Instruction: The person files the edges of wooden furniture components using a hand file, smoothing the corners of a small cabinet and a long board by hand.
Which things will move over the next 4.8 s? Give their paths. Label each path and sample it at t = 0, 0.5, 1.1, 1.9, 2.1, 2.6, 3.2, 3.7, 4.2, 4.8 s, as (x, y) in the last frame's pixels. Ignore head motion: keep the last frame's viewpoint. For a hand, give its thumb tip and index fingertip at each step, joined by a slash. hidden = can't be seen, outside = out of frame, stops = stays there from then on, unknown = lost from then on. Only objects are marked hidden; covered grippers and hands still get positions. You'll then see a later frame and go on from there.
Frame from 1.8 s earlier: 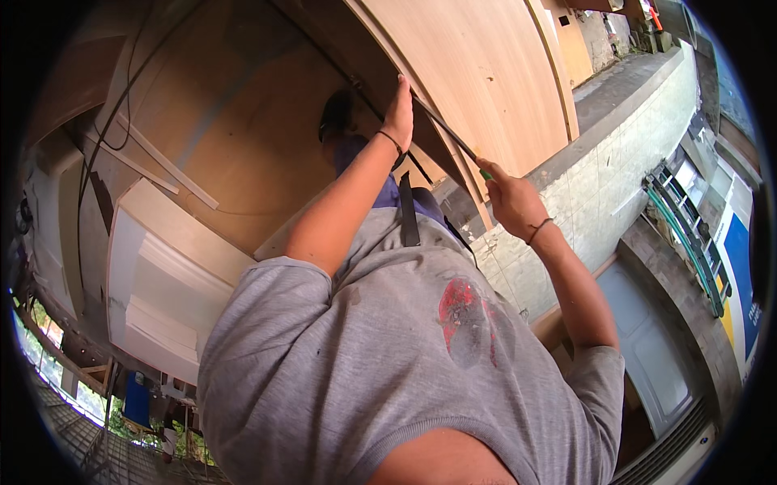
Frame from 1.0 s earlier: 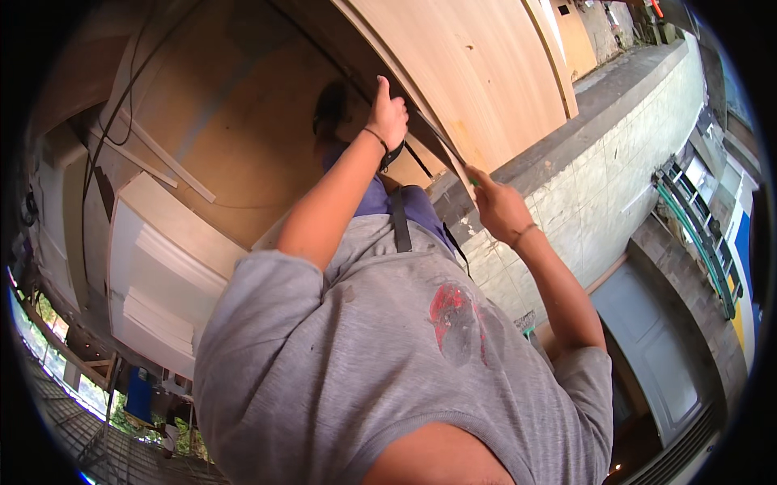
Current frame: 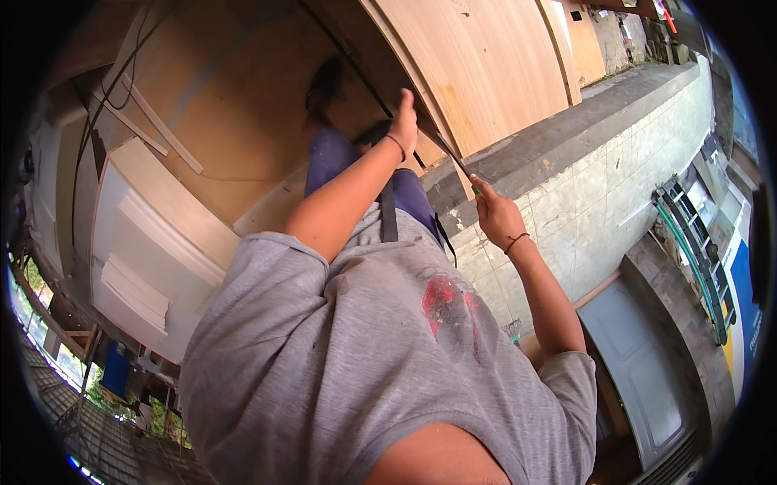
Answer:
long metal hand file with green handle: (453, 155) (464, 167) (458, 176) (479, 235) (477, 236) (423, 189) (428, 161) (415, 151) (424, 154) (432, 158)
left hand: (403, 86)/(415, 100) (402, 97)/(425, 121) (399, 103)/(426, 124) (427, 147)/(463, 112) (429, 150)/(474, 124) (434, 147)/(473, 128) (425, 158)/(472, 126) (427, 161)/(476, 126) (435, 171)/(481, 129) (439, 171)/(482, 133)
right hand: (478, 199)/(473, 176) (490, 210)/(483, 188) (480, 219)/(476, 196) (438, 264)/(443, 257) (431, 267)/(439, 261) (404, 198)/(389, 194) (414, 185)/(392, 172) (405, 175)/(382, 165) (408, 172)/(388, 163) (415, 174)/(395, 170)

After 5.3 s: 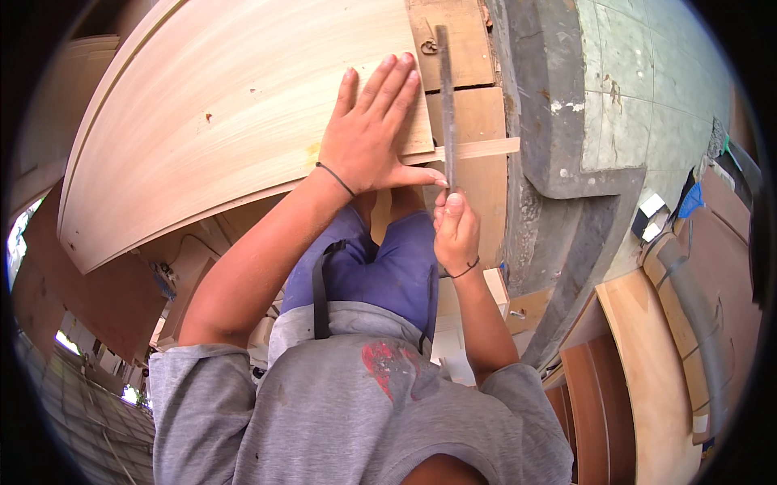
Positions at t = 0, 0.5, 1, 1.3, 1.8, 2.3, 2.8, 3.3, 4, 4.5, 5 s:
long metal hand file with green handle: (450, 136) (441, 146) (436, 141) (436, 151) (439, 190) (437, 193) (458, 195) (439, 194) (448, 184) (535, 262) (507, 249)
left hand: (442, 182)/(410, 72) (439, 182)/(404, 68) (439, 167)/(405, 69) (437, 157)/(403, 65) (405, 169)/(439, 119) (407, 170)/(432, 118) (406, 171)/(454, 105) (412, 174)/(455, 101) (433, 140)/(459, 90) (326, 195)/(293, 168) (372, 233)/(381, 224)
right hand: (449, 193)/(437, 204) (444, 204)/(436, 212) (438, 190)/(436, 201) (443, 185)/(436, 173) (444, 227)/(441, 192) (441, 221)/(441, 188) (461, 218)/(457, 183) (440, 217)/(440, 184) (450, 209)/(449, 178) (525, 248)/(524, 235) (560, 224)/(554, 203)

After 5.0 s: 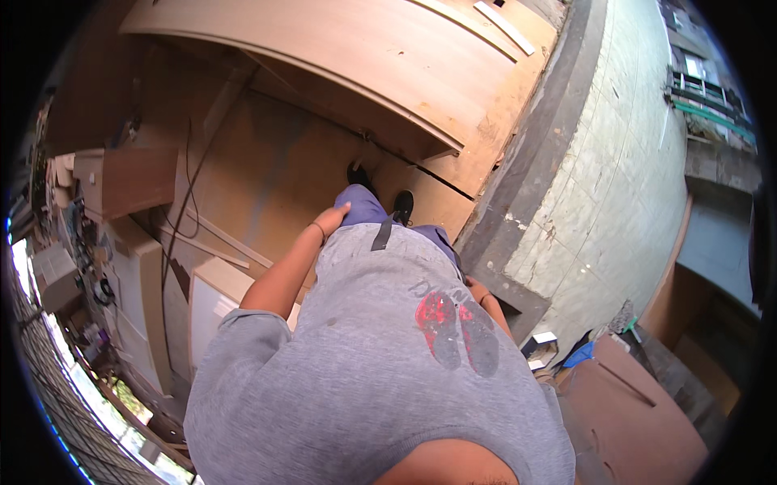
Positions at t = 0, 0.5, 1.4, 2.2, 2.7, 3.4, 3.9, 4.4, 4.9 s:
long metal hand file with green handle: (427, 258) (422, 177) (426, 133) (438, 141) (437, 142) (456, 142) (445, 129) (448, 130) (445, 124)
left hand: (347, 201)/(346, 210) (368, 153)/(369, 153) (375, 123)/(383, 123) (389, 129)/(397, 125) (390, 131)/(400, 129) (430, 147)/(424, 143) (424, 138)/(420, 136) (432, 140)/(435, 137) (425, 135)/(419, 133)
right hand: (458, 288)/(458, 276) (457, 205)/(443, 180) (447, 142)/(435, 134) (460, 153)/(445, 141) (459, 152)/(445, 142) (486, 142)/(466, 136) (447, 130)/(445, 128) (439, 134)/(440, 130) (436, 120)/(430, 120)

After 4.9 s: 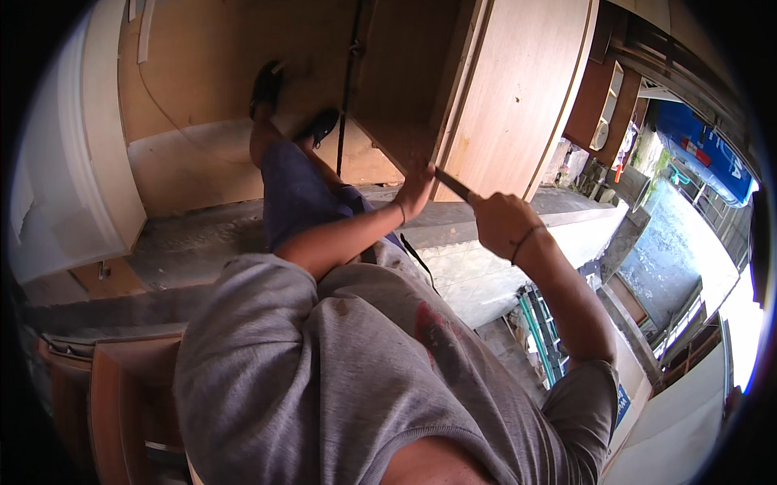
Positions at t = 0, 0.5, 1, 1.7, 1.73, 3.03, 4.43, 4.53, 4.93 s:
long metal hand file with green handle: (464, 193) (465, 175) (472, 172) (491, 172) (491, 172) (499, 172) (501, 182) (510, 181) (524, 136)
left hand: (433, 162)/(425, 147) (432, 154)/(418, 143) (437, 156)/(432, 148) (446, 144)/(441, 145) (445, 143)/(440, 144) (428, 139)/(431, 134) (460, 179)/(452, 155) (458, 196)/(461, 178) (271, 157)/(267, 147)
right hand: (485, 205)/(476, 190) (485, 186)/(481, 184) (497, 192)/(491, 185) (515, 226)/(514, 204) (515, 227)/(514, 205) (514, 241)/(515, 217) (505, 250)/(510, 225) (506, 253)/(518, 225) (459, 222)/(466, 202)

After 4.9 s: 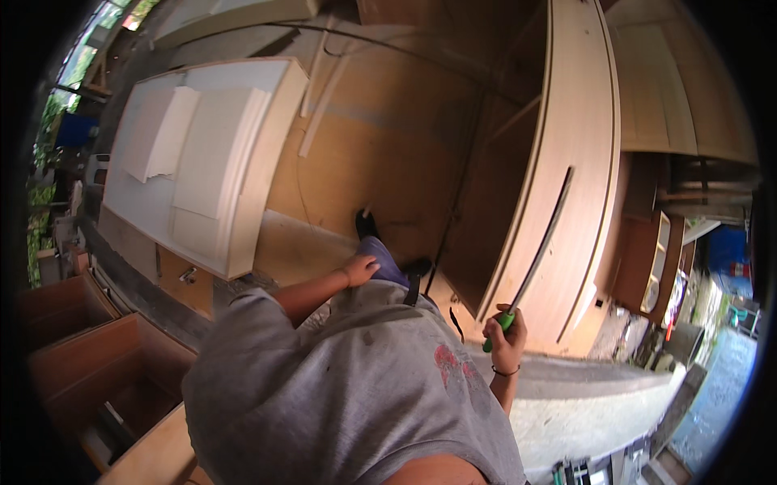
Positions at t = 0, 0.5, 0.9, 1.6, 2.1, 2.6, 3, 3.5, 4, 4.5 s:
long metal hand file with green handle: (535, 261) (476, 169) (447, 210) (482, 95) (486, 42) (494, 13) outside outside outside outside
left hand: (378, 266)/(376, 260) (322, 297)/(321, 297) (320, 242)/(319, 245) (369, 105)/(363, 117) (391, 42)/(386, 51) outside outside outside outside outside
right hand: (491, 318)/(498, 308) (458, 221)/(465, 228) (450, 237)/(457, 243) (492, 119)/(494, 125) (496, 54)/(501, 59) (504, 20)/(506, 24) outside/(519, 0) outside outside outside

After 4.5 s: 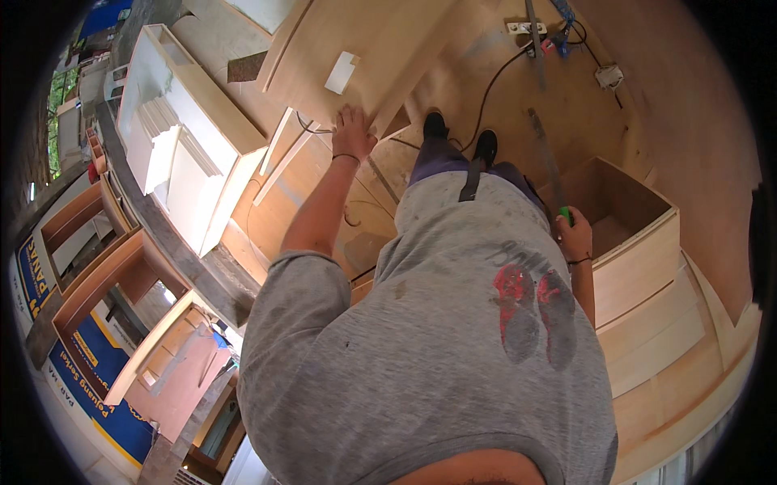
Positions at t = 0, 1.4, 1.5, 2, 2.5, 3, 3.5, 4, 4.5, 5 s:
long metal hand file with green handle: (552, 173) (429, 204) (413, 199) (368, 189) (367, 188) (368, 190) (384, 204) (384, 216) (399, 224) (405, 225)
left hand: (369, 134)/(358, 109) (368, 117)/(367, 96) (372, 108)/(374, 89) (371, 107)/(379, 88) (370, 106)/(377, 87) (368, 105)/(376, 87) (366, 107)/(372, 96) (374, 113)/(363, 115) (376, 107)/(375, 88) (383, 101)/(385, 68)
right hand: (558, 217)/(563, 210) (413, 205)/(415, 207) (396, 205)/(398, 213) (359, 215)/(372, 193) (359, 209)/(375, 188) (361, 211)/(378, 189) (375, 226)/(389, 207) (376, 236)/(391, 218) (388, 240)/(408, 224) (394, 239)/(417, 224)

